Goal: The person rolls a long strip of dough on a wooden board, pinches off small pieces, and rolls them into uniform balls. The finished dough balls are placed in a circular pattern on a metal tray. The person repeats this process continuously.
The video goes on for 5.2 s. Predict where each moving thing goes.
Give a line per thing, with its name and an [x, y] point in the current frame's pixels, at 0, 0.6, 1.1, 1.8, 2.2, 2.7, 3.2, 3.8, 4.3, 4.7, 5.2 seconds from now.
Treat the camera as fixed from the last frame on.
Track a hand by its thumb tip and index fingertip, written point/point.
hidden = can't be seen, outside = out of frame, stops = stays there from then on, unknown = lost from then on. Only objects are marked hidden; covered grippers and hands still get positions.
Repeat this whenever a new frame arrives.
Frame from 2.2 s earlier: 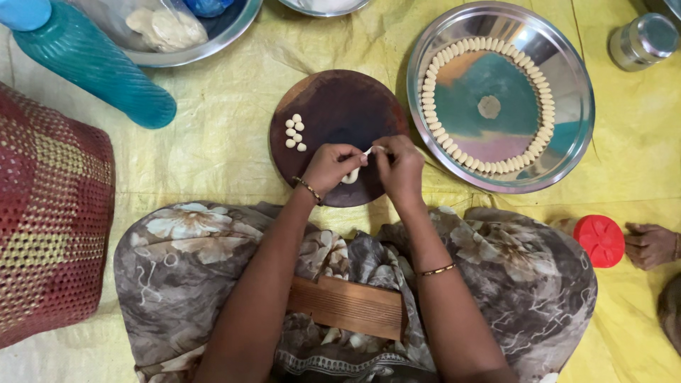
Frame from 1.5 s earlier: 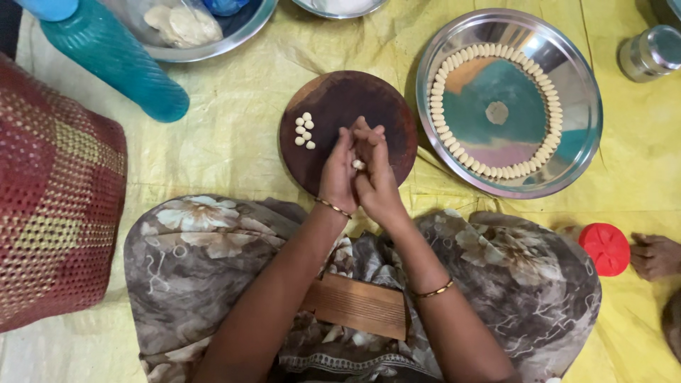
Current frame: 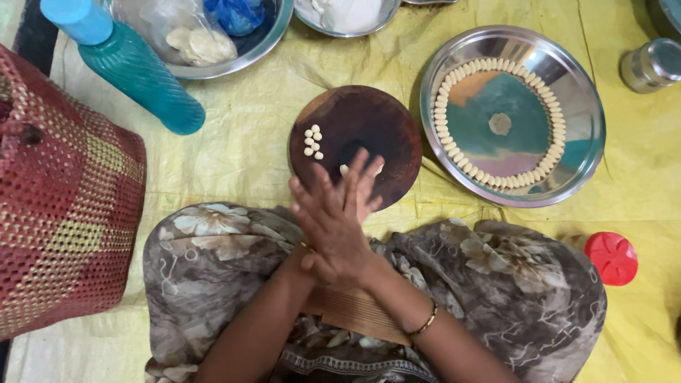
small dough ball: hidden hidden hidden [360, 173] [356, 185] [344, 159] [337, 163] hidden hidden hidden hidden
left hand: [308, 171]/[358, 147] [311, 173]/[351, 145] [326, 168]/[366, 162] [356, 175]/[363, 168] [356, 183]/[357, 182] [341, 161]/[343, 159] [337, 157]/[342, 173] [314, 167]/[350, 145] [314, 171]/[360, 149] [361, 187]/[380, 165] [349, 207]/[361, 157]
right hand: [301, 251]/[293, 192] [295, 243]/[288, 189] [324, 219]/[309, 178] [367, 183]/[363, 164] [360, 187]/[364, 181] [383, 168]/[386, 163] [380, 160]/[382, 153] [323, 202]/[321, 160] [293, 259]/[284, 203] [348, 185]/[344, 152] [333, 188]/[334, 145]

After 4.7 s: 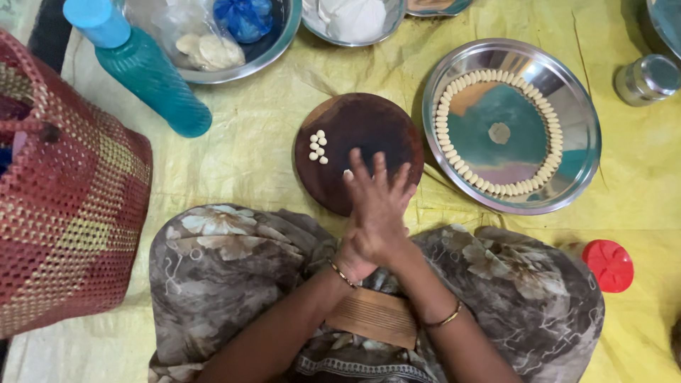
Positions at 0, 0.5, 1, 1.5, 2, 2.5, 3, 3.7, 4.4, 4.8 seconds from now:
dough strip: [348, 173] [348, 173] [348, 173] [348, 173] [348, 173] [348, 173] [348, 173] [367, 171] [359, 187] hidden
small dough ball: hidden hidden hidden [355, 184] [302, 145] [307, 152] stops
left hand: [363, 193]/[382, 171] [352, 212]/[364, 163] [339, 184]/[373, 161] [349, 181]/[358, 179] [300, 149]/[294, 143] [291, 154]/[298, 147] [292, 150]/[290, 140] [370, 174]/[365, 171] [368, 178]/[370, 184] [367, 175]/[369, 179]
right hand: [350, 191]/[347, 158] [336, 193]/[337, 151] [328, 223]/[327, 178] [399, 163]/[406, 148] [379, 171]/[385, 161] [387, 170]/[389, 163] [376, 183]/[372, 168] [386, 173]/[387, 168] [369, 181]/[367, 172] [385, 169]/[384, 166]

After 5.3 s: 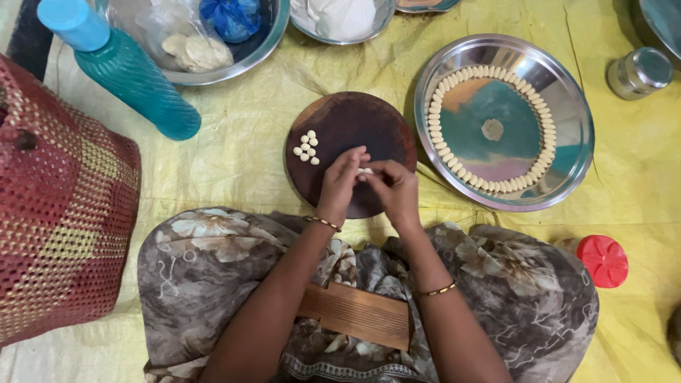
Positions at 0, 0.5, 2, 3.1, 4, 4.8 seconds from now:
small dough ball: [364, 171] [346, 183] hidden hidden hidden hidden
left hand: [355, 157]/[363, 150] [343, 163]/[350, 145] [337, 180]/[344, 171] [298, 175]/[349, 163] [283, 168]/[335, 157] [381, 226]/[381, 179]
right hand: [364, 175]/[366, 170] [364, 171]/[361, 166] [355, 173]/[357, 159] [265, 260]/[257, 196] [301, 209]/[312, 164] [288, 232]/[297, 176]

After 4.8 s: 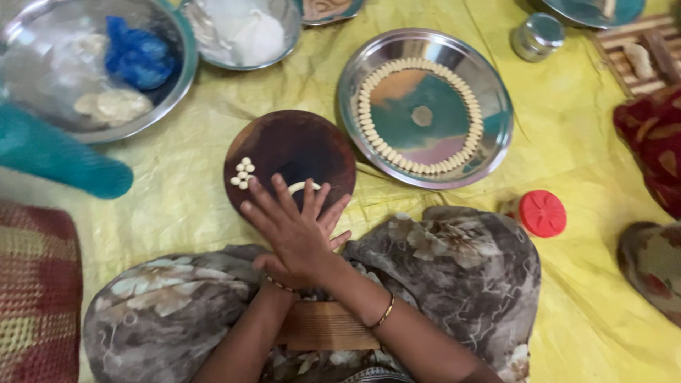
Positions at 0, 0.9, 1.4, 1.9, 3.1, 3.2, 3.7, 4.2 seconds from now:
dough strip: [301, 186] [301, 186] [301, 186] [301, 186] [302, 188] [302, 190] [289, 202] [288, 209]
small dough ball: hidden [312, 214] [283, 200] [226, 172] [236, 172] stops
left hand: [344, 232]/[334, 186] [285, 194]/[318, 193] [283, 189]/[295, 203] [239, 167]/[231, 162] [296, 176]/[293, 169] [307, 178]/[304, 167] [301, 179]/[309, 181] [305, 182]/[311, 186]
right hand: [252, 262]/[248, 204] [326, 167]/[328, 139] [331, 173]/[333, 164] [323, 182]/[325, 176] [319, 190]/[322, 180] [316, 190]/[319, 181] [317, 187]/[310, 178] [311, 190]/[304, 177]

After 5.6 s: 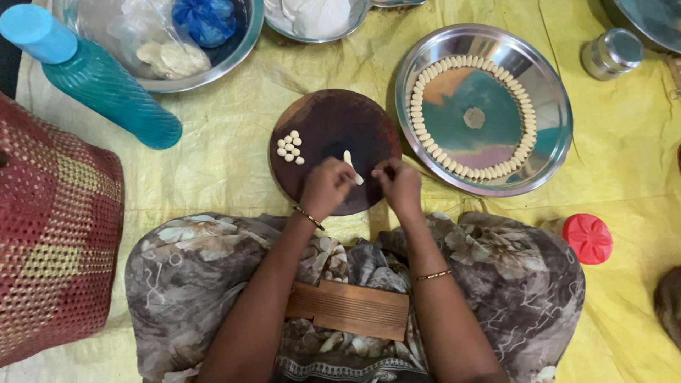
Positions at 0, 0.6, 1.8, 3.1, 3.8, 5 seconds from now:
small dough ball: hidden [380, 162] [360, 173] hidden [340, 125] [350, 143]
left hand: [356, 183]/[356, 176] [370, 224]/[369, 224] [361, 172]/[354, 167] [356, 154]/[356, 149] [340, 120]/[342, 116] [343, 149]/[353, 144]
right hand: [376, 170]/[379, 168] [379, 160]/[384, 158] [362, 177]/[359, 169] [360, 166]/[360, 159] [344, 130]/[341, 112] [351, 146]/[354, 139]

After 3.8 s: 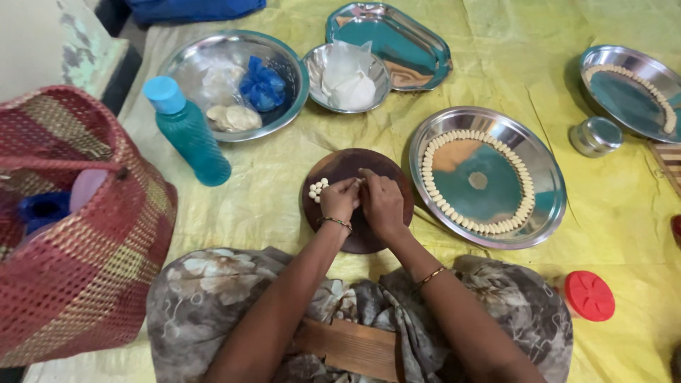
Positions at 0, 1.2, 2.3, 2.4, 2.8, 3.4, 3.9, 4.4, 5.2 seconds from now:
small dough ball: [360, 181] [367, 197] hidden hidden hidden hidden hidden [371, 219] [355, 206]
left hand: [360, 177]/[361, 174] [360, 202]/[369, 198] [351, 186]/[380, 180] [350, 186]/[384, 184] [352, 193]/[390, 190] [355, 202]/[373, 186] [355, 202]/[376, 188] [359, 207]/[374, 211] [351, 205]/[353, 208]
right hand: [363, 184]/[362, 169] [368, 199]/[371, 193] [362, 174]/[370, 149] [352, 180]/[366, 161] [347, 207]/[359, 166] [336, 225]/[338, 187] [335, 221]/[341, 182] [379, 190]/[386, 165] [356, 206]/[358, 200]

